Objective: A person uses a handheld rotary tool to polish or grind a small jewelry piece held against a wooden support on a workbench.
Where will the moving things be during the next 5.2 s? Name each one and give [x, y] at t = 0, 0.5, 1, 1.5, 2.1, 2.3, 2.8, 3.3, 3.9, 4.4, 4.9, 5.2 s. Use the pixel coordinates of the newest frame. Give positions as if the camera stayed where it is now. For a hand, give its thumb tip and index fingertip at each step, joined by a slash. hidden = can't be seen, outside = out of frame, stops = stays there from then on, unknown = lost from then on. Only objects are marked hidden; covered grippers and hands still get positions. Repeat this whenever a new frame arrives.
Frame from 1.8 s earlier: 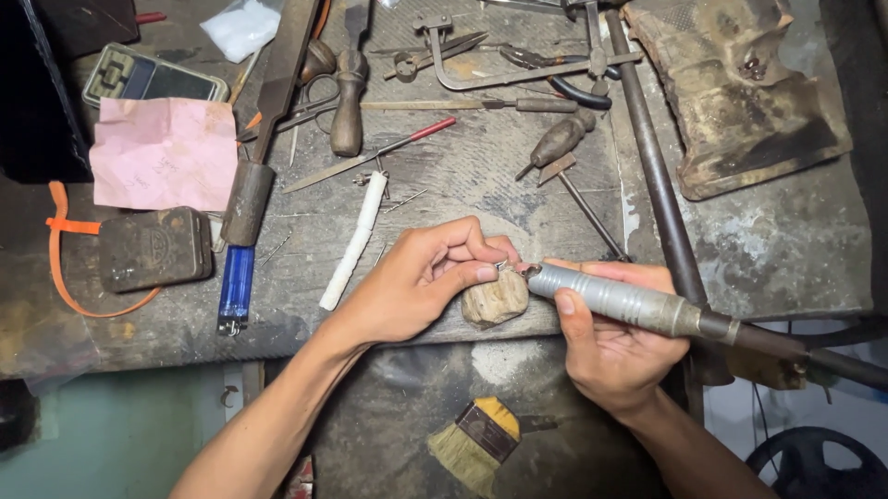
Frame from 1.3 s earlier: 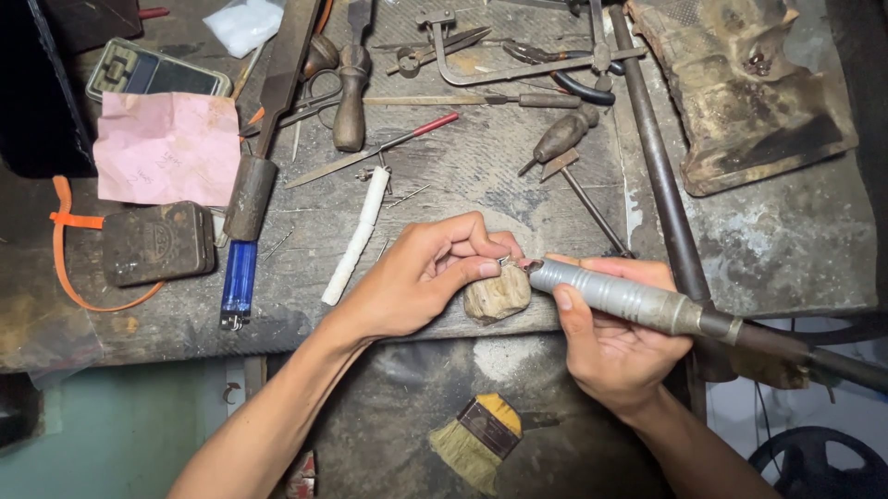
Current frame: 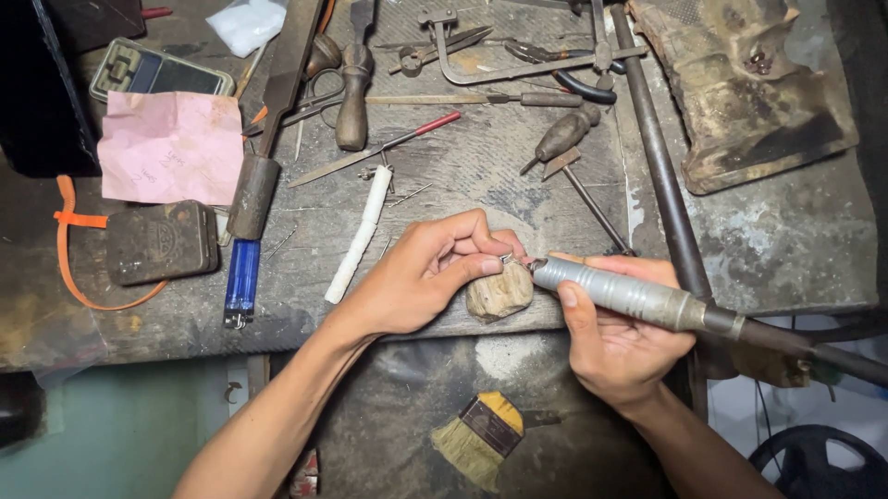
right hand: [568, 283]/[600, 265] [569, 284]/[602, 266] [568, 284]/[601, 265] [564, 285]/[595, 262] [562, 283]/[589, 264] [557, 284]/[587, 263] [576, 286]/[605, 268] [586, 291]/[616, 268] [574, 288]/[595, 265] [567, 284]/[587, 260] [557, 286]/[579, 263] [555, 288]/[579, 261]

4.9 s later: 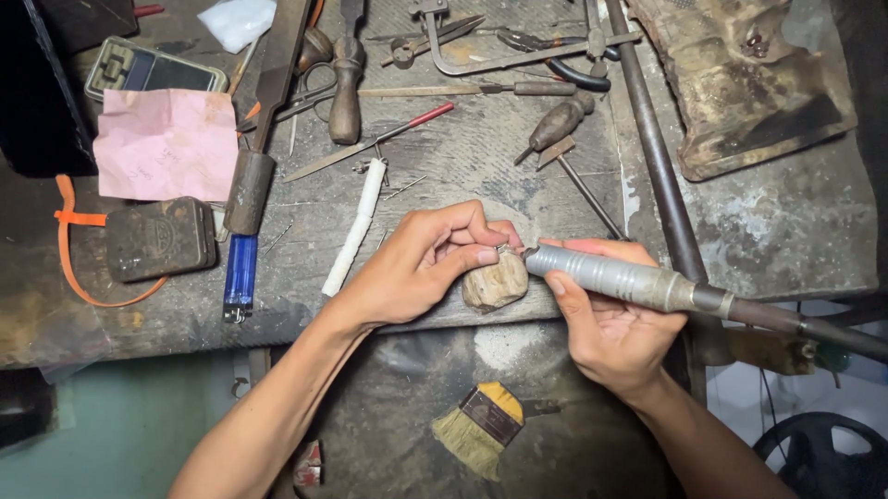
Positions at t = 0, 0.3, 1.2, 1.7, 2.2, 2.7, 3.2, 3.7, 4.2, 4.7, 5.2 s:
silver rotary tool handpiece: [616, 279] [614, 281] [640, 277] [644, 276] [628, 295] [631, 292] [640, 270] [620, 279] [616, 278] [614, 279] [607, 286]
silver ring with blue stone: [502, 248] [502, 249] [497, 246] [449, 222] [449, 222] [449, 222] [449, 222] [489, 249] [498, 250] stops
white wax stick: [358, 227] [358, 227] [358, 227] [369, 200] [474, 272] [476, 284] [339, 214] stops
left hand: [494, 249]/[492, 257] [496, 248]/[491, 256] [488, 248]/[494, 247] [401, 220]/[359, 194] [483, 270]/[494, 253] [487, 273]/[500, 265] [415, 228]/[443, 178] [473, 249]/[498, 235] [488, 258]/[499, 249] [490, 252]/[485, 260] [486, 253]/[485, 260]
right hand: [551, 275]/[572, 251] [549, 277]/[572, 250] [600, 273]/[629, 248] [600, 272]/[630, 250] [585, 297]/[609, 266] [592, 294]/[615, 264] [621, 272]/[630, 244] [586, 273]/[605, 253] [573, 273]/[603, 253] [569, 273]/[603, 260] [560, 277]/[592, 258]

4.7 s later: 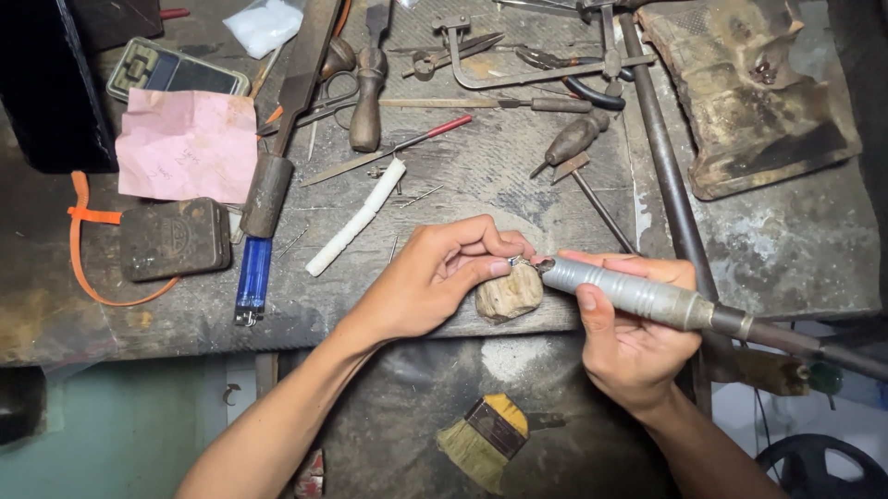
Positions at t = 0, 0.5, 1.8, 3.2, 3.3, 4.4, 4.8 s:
right hand: [586, 285]/[620, 273] [577, 289]/[609, 271] [564, 285]/[575, 261] [559, 282]/[571, 259] [557, 282]/[571, 259] stops

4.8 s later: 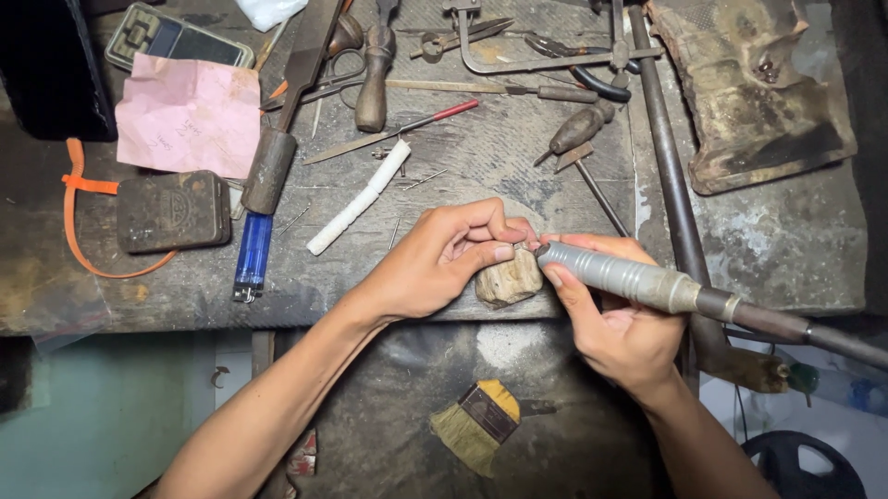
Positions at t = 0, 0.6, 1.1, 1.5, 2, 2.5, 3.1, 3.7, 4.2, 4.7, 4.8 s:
silver rotary tool handpiece: [622, 276] [622, 277] [622, 276] [622, 278] [625, 281] [660, 288] [673, 269] [634, 284] [638, 276] [640, 256] [636, 257]
silver ring with blue stone: [520, 245] [519, 246] [519, 244] [519, 245] [519, 246] [513, 241] [472, 216] hidden hidden hidden [498, 230]
white wax stick: [362, 200] [362, 200] [362, 200] [362, 200] [362, 200] [362, 200] [386, 141] [492, 251] [487, 244] [369, 201] [369, 201]
left hand: [513, 248]/[499, 253] [512, 246]/[501, 253] [511, 248]/[496, 252] [510, 248]/[495, 252] [509, 244]/[493, 253] [508, 245]/[515, 242] [419, 190]/[403, 160] [496, 252]/[507, 229] [477, 245]/[490, 221] [450, 232]/[495, 211] [488, 234]/[510, 217]
right hand: [553, 267]/[567, 245] [551, 267]/[565, 245] [549, 268]/[564, 245] [548, 268]/[560, 245] [555, 268]/[571, 244] [602, 272]/[631, 242] [630, 268]/[656, 242] [592, 280]/[612, 256] [597, 276]/[616, 252] [618, 258]/[611, 230] [606, 259]/[605, 231]

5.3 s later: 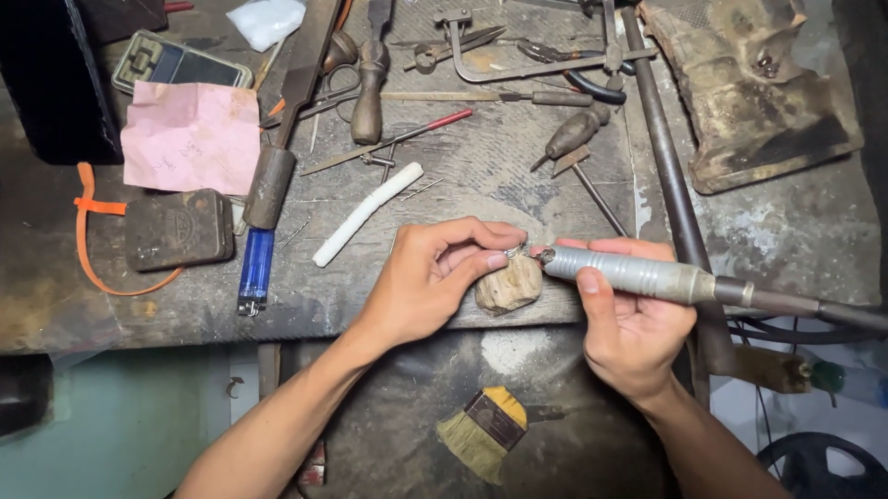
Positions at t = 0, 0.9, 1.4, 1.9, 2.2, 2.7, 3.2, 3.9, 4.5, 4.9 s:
silver rotary tool handpiece: [631, 274] [626, 280] [621, 280] [621, 278] [620, 278] [621, 278] [618, 279] [638, 292] [647, 293] [636, 297]
silver ring with blue stone: [513, 252] [515, 254] [514, 255] [515, 255] [514, 256] [515, 255] [516, 251] [509, 253] [501, 242] [496, 243]
left hand: [502, 259]/[516, 251] [506, 257]/[511, 260] [507, 255]/[508, 263] [507, 256]/[497, 268] [506, 256]/[489, 269] [508, 257]/[486, 268] [504, 256]/[504, 264] [500, 254]/[505, 257] [501, 257]/[495, 231] [498, 251]/[490, 223]
right hand: [584, 271]/[599, 248] [577, 274]/[594, 254] [563, 276]/[580, 253] [562, 274]/[571, 250] [560, 274]/[572, 251] [555, 275]/[568, 250] [559, 276]/[579, 253] [585, 281]/[609, 258] [605, 283]/[627, 257] [593, 290]/[612, 266]

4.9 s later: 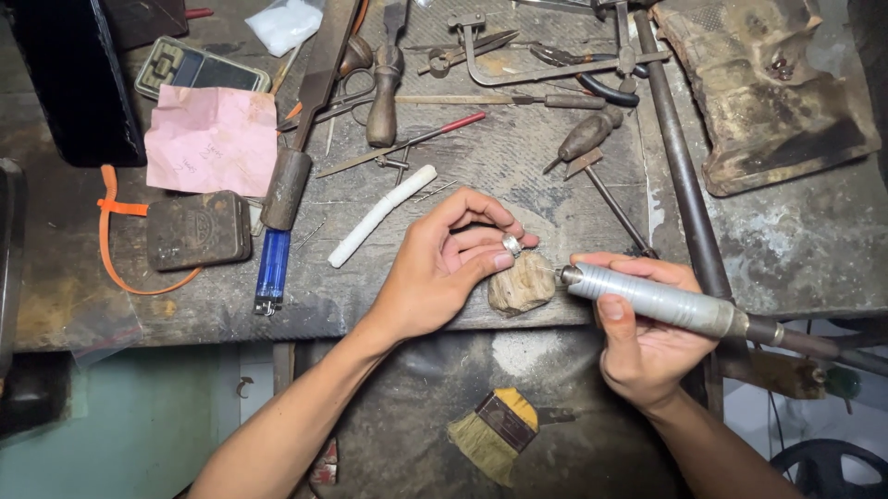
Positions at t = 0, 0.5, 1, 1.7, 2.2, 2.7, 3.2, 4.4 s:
silver rotary tool handpiece: [651, 299] [661, 295] [663, 293] [665, 289] [664, 290] [655, 295] [665, 288] [646, 288]
silver ring with blue stone: [511, 245] [508, 244] [511, 246] [472, 238] [469, 241] [469, 241] [469, 241] hidden
white wax stick: [380, 213] [380, 213] [380, 213] [380, 213] [418, 207] [512, 280] [443, 227] [503, 273]
left hand: [513, 253]/[505, 225] [511, 253]/[505, 228] [515, 257]/[505, 228] [478, 247]/[488, 202] [424, 219]/[423, 193] [522, 284]/[532, 266] [449, 235]/[450, 206] [500, 277]/[511, 269]
right hand: [608, 292]/[627, 268] [620, 290]/[642, 269] [623, 288]/[644, 267] [625, 281]/[644, 263] [625, 284]/[643, 264] [617, 291]/[634, 268] [628, 283]/[645, 260] [607, 287]/[624, 263]

